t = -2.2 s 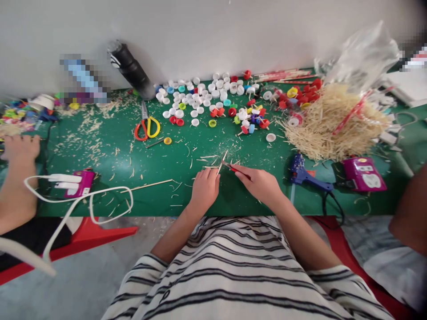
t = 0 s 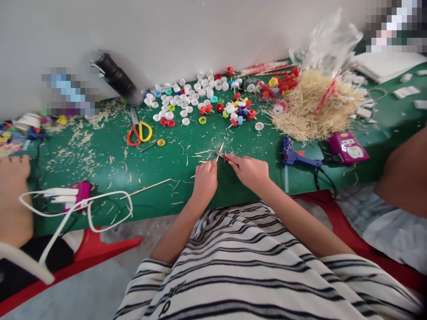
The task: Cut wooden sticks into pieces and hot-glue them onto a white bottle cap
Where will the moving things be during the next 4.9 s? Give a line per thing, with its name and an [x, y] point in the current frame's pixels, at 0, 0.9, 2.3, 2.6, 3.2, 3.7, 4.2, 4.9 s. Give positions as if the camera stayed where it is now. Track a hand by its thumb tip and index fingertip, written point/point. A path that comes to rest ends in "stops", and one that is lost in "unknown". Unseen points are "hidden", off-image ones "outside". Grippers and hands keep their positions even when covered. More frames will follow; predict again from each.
red and black utility knife: [230, 160] [230, 159] [227, 161] [225, 165] [226, 168] [224, 161] [230, 153] [232, 155]
short wooden stick: [218, 156] [215, 160] [215, 160] [213, 164] [211, 170] [207, 161] [216, 158] [218, 160]
left hand: [214, 168]/[216, 162] [210, 172]/[212, 166] [212, 171]/[213, 167] [210, 175]/[212, 172] [206, 178]/[209, 175] [203, 167]/[204, 172] [216, 163]/[217, 170] [220, 162]/[216, 170]
right hand: [230, 161]/[227, 155] [230, 158]/[229, 151] [227, 162]/[226, 156] [226, 165]/[225, 158] [225, 169]/[223, 161] [222, 163]/[229, 159] [235, 154]/[238, 152] [241, 154]/[240, 153]

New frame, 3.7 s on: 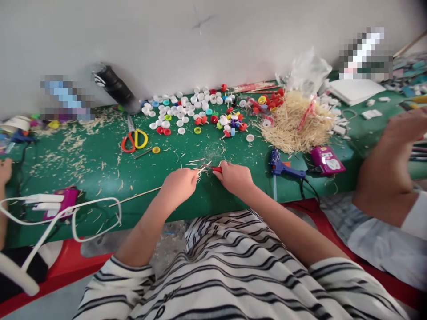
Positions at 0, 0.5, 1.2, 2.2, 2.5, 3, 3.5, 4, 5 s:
red and black utility knife: [218, 170] [223, 162] [225, 164] [226, 161] [227, 163] [225, 164] [223, 165] [222, 166] [227, 162]
short wooden stick: [201, 170] [210, 167] [212, 169] [206, 169] [209, 171] [212, 169] [211, 170] [210, 171] [202, 167]
left hand: [196, 175]/[198, 180] [210, 172]/[211, 178] [214, 170]/[209, 179] [210, 169]/[207, 182] [212, 174]/[213, 180] [214, 171]/[215, 177] [214, 172]/[217, 177] [214, 174]/[215, 180] [206, 170]/[211, 177]
right hand: [215, 172]/[222, 168] [228, 163]/[230, 162] [233, 163]/[233, 163] [232, 163]/[232, 162] [233, 164]/[232, 163] [231, 163]/[230, 163] [230, 164]/[231, 163] [230, 164]/[230, 163] [234, 164]/[233, 162]

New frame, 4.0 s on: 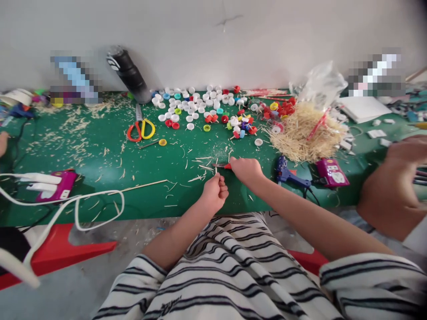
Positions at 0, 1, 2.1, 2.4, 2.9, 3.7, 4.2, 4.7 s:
red and black utility knife: [228, 166] [233, 163] [231, 171] [233, 173] [232, 175] [233, 177] [230, 177] [225, 169]
left hand: [220, 173]/[221, 180] [214, 168]/[219, 176] [211, 175]/[211, 178] [213, 177]/[212, 180] [213, 176]/[213, 179] [213, 180]/[214, 179] [213, 180]/[213, 186] [206, 178]/[206, 183]
right hand: [236, 165]/[236, 164] [240, 165]/[239, 164] [233, 174]/[228, 168] [235, 175]/[231, 170] [234, 178]/[229, 172] [234, 178]/[230, 171] [232, 179]/[227, 171] [227, 166]/[223, 161]

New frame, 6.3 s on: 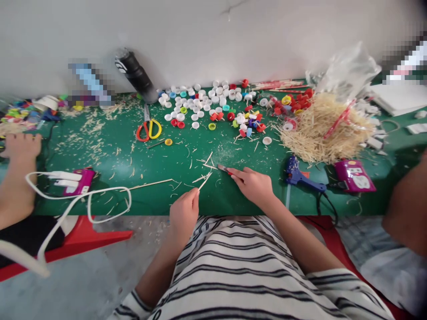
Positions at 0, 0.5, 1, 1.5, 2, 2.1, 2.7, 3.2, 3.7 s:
red and black utility knife: [232, 174] [235, 178] [232, 177] [229, 180] [230, 178] [230, 178] [239, 173] [247, 171] [256, 168]
short wooden stick: [204, 183] [220, 173] [218, 173] [214, 177] [195, 180] [202, 178] [219, 156] [226, 153] [230, 152]
left hand: [196, 194]/[199, 197] [214, 179]/[216, 178] [213, 181]/[214, 179] [210, 182]/[211, 186] [187, 183]/[191, 186] [197, 181]/[200, 185] [226, 163]/[224, 162] [232, 158]/[231, 161] [238, 156]/[235, 161]
right hand: [234, 175]/[229, 168] [237, 180]/[232, 175] [232, 179]/[229, 171] [230, 182]/[227, 174] [232, 181]/[228, 174] [234, 180]/[229, 173] [243, 171]/[233, 167] [251, 167]/[239, 163] [261, 165]/[252, 169]

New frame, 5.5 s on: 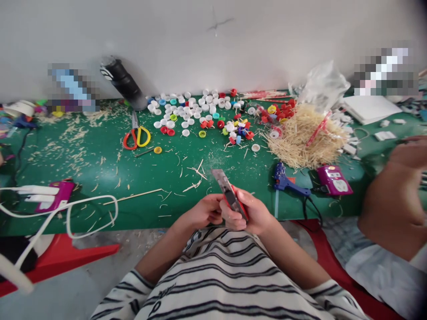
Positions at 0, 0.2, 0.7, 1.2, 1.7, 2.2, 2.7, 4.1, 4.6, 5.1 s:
red and black utility knife: [231, 196] [242, 186] [230, 184] [231, 183] [224, 181] [222, 171] [220, 176] [224, 180] [228, 179] [227, 181]
left hand: [228, 204]/[223, 207] [209, 190]/[208, 189] [212, 186]/[209, 176] [208, 186]/[207, 182] [208, 185]/[206, 186] [206, 186]/[207, 186] [205, 186]/[206, 186] [205, 185]/[206, 183] [207, 185]/[207, 184] [209, 184]/[208, 186]
right hand: [238, 192]/[218, 192] [245, 186]/[233, 180] [229, 187]/[224, 179] [232, 187]/[226, 179] [224, 181]/[220, 176] [223, 174]/[221, 166] [222, 179]/[220, 172] [223, 181]/[221, 173] [229, 181]/[226, 175] [228, 183]/[224, 177]

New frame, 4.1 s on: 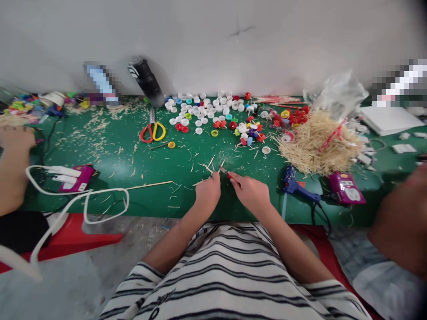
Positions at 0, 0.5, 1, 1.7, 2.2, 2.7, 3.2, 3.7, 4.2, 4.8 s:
right hand: [232, 179]/[230, 171] [238, 179]/[234, 173] [237, 180]/[232, 175] [233, 180]/[229, 173] [233, 182]/[230, 174] [236, 184]/[233, 177] [234, 180]/[231, 172] [235, 183]/[232, 175] [239, 187]/[236, 178] [234, 179]/[232, 172]

